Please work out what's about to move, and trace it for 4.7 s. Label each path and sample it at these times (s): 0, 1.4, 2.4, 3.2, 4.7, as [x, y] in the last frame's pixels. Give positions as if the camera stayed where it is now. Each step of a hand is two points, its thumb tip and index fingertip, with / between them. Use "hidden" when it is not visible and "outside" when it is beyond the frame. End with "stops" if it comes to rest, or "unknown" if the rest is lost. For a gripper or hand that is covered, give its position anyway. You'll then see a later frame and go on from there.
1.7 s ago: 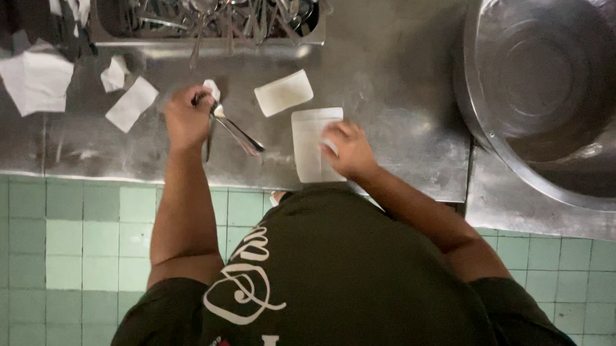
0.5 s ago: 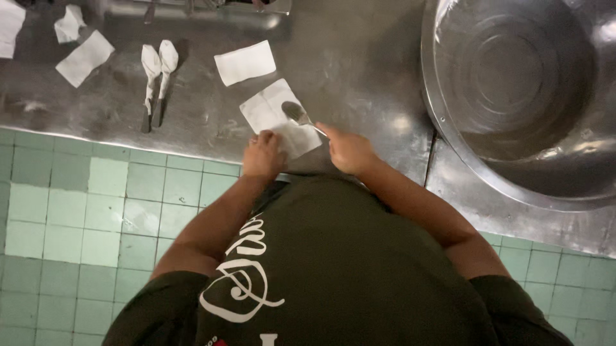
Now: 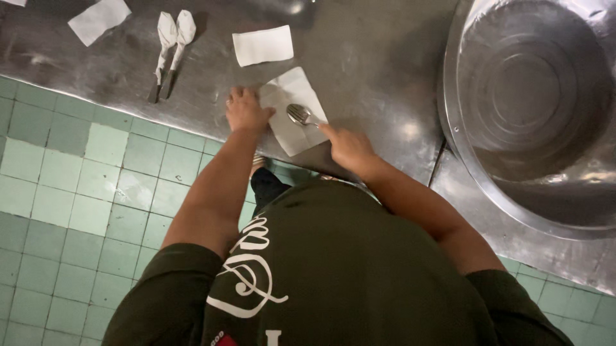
white paper napkin: [293, 111] [304, 115] [300, 112] [303, 114] [309, 122]
left hand: [272, 112]/[248, 92] [294, 114]/[295, 112] [276, 111]/[274, 105] [284, 120]/[287, 116] [289, 114]/[291, 108]

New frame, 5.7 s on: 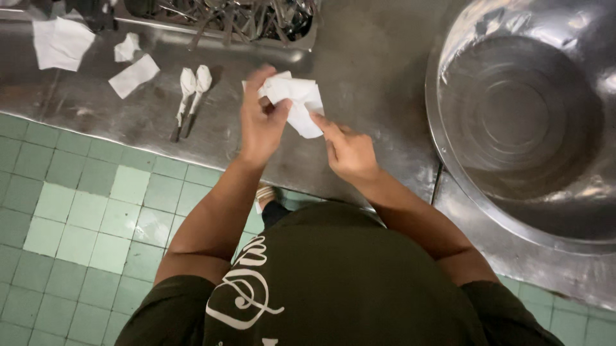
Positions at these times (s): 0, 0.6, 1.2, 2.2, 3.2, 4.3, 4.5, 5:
metal spoon and fork pair: [313, 113] [297, 100] [306, 105] [317, 96] [361, 104] [348, 111] [345, 117] [338, 103]
white paper napkin: [297, 103] [280, 88] [291, 88] [305, 79] [343, 78] [327, 66] [329, 67] [316, 59]
left hand: [285, 106]/[260, 70] [279, 85]/[252, 67] [288, 80]/[291, 71] [312, 68]/[319, 58] [356, 67]/[365, 56] [335, 52]/[345, 37] [335, 53]/[347, 44] [321, 40]/[331, 28]
right hand: [330, 139]/[314, 113] [319, 125]/[307, 99] [316, 88]/[319, 51] [325, 93]/[316, 74] [374, 117]/[388, 94] [363, 126]/[361, 128] [366, 117]/[365, 100] [418, 134]/[426, 126]

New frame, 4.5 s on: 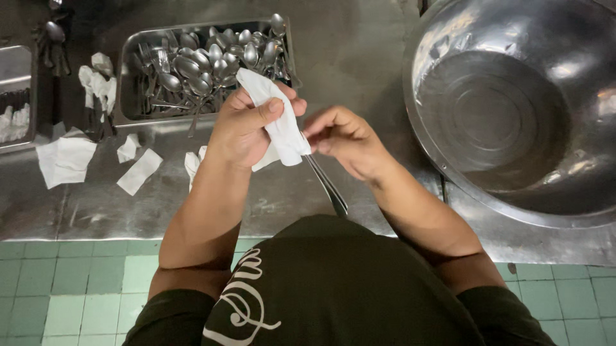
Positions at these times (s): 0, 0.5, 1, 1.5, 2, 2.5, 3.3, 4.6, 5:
metal spoon and fork pair: [304, 152] [295, 142] [302, 142] [298, 141] [300, 135] [302, 126] [300, 125] [274, 115] [276, 115]
white paper napkin: [277, 117] [265, 114] [271, 110] [271, 111] [281, 107] [284, 97] [287, 93] [243, 80] [248, 81]
left hand: [278, 105]/[287, 96] [264, 99]/[270, 89] [273, 95]/[281, 85] [275, 96]/[281, 82] [286, 96]/[291, 85] [292, 98]/[284, 108] [302, 106]/[280, 101] [248, 95]/[269, 87] [248, 96]/[276, 93]
right hand: [321, 147]/[315, 134] [365, 147]/[368, 138] [409, 136]/[414, 93] [337, 161]/[334, 158] [308, 137]/[309, 157] [305, 126]/[310, 139] [312, 130]/[304, 142] [305, 129]/[298, 150] [301, 135]/[298, 149]

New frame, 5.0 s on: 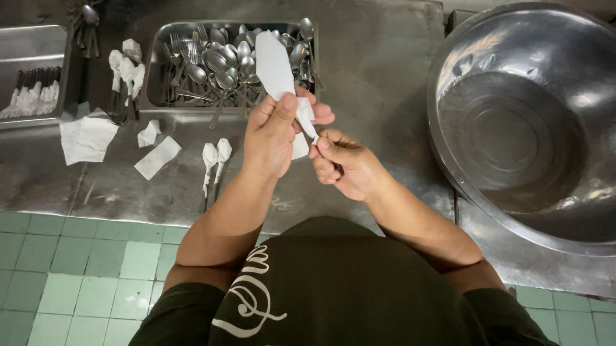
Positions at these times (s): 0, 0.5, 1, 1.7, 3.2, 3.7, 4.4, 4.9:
metal spoon and fork pair: [303, 117] [300, 121] [296, 127] [295, 119] [285, 130] [279, 130] [287, 135] [284, 137]
white paper napkin: [282, 82] [277, 86] [272, 94] [272, 91] [260, 105] [255, 102] [262, 107] [256, 110]
left hand: [281, 96]/[307, 97] [292, 103]/[303, 106] [284, 116]/[302, 124] [297, 116]/[304, 113] [282, 125]/[289, 122] [269, 121]/[277, 118] [280, 125]/[285, 120] [276, 127]/[283, 125]
right hand: [324, 140]/[318, 153] [322, 143]/[315, 148] [326, 143]/[309, 165] [325, 149]/[320, 159] [325, 140]/[313, 157] [320, 159]/[309, 179] [312, 162]/[320, 160] [313, 159]/[315, 164]

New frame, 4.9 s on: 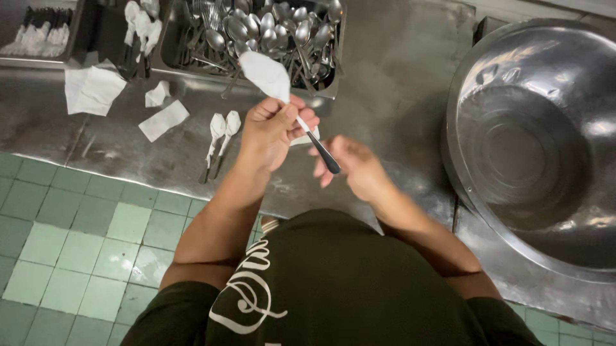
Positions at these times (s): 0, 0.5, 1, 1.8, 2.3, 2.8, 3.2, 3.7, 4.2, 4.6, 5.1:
metal spoon and fork pair: [298, 117] [297, 112] [292, 112] [287, 114] [288, 113] [286, 114] [286, 120] [284, 129] [223, 154] [215, 150] [204, 144]
white paper napkin: [273, 84] [274, 76] [267, 81] [264, 82] [262, 81] [263, 80] [261, 86] [263, 97] [223, 129] [216, 127] [207, 124]
metal spoon: [237, 70] [237, 70] [237, 70] [237, 70] [237, 70] [237, 70] [237, 70] [237, 70] [237, 70] [237, 70] [302, 101]
left hand: [292, 106]/[299, 104] [290, 102]/[297, 99] [290, 104]/[296, 100] [282, 106]/[292, 103] [282, 102]/[291, 101] [280, 102]/[290, 101] [278, 108]/[289, 109] [280, 121]/[292, 122] [226, 145]/[221, 146] [224, 110]/[217, 104] [198, 37]/[191, 40]
right hand: [326, 145]/[327, 151] [339, 137]/[318, 161] [319, 149]/[314, 158] [312, 147]/[307, 159] [313, 145]/[322, 143] [330, 131]/[309, 152] [320, 144]/[308, 162] [294, 159]/[301, 164] [326, 190]/[331, 184] [347, 196]/[352, 195] [348, 198]/[352, 196]

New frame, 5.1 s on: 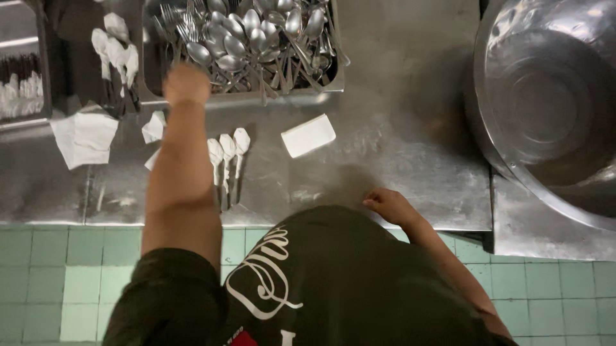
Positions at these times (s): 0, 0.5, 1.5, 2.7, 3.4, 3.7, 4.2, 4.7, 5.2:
metal spoon: [305, 121] [371, 150] [352, 134] [424, 135] [402, 181] [398, 181] [409, 167] [398, 160] [387, 154]
metal fork: hidden hidden hidden [380, 155] [392, 185] [391, 184] [398, 165] [388, 158] [379, 152]
white paper napkin: hidden hidden hidden hidden [296, 139] [297, 136] [307, 121] [351, 144] [353, 171]
left hand: [192, 68]/[186, 72] [346, 184]/[348, 183] [137, 55]/[118, 38] [371, 119]/[357, 113] [289, 154]/[289, 144] [293, 148]/[290, 146] [298, 135]/[299, 133] [324, 155]/[326, 154] [332, 173]/[319, 159]
right hand: [365, 204]/[368, 201] [364, 159]/[353, 161] [356, 157]/[350, 166] [384, 149]/[370, 158] [395, 192]/[399, 191] [394, 193]/[400, 191] [393, 177]/[396, 180] [370, 148]/[357, 156] [367, 171]/[367, 168]

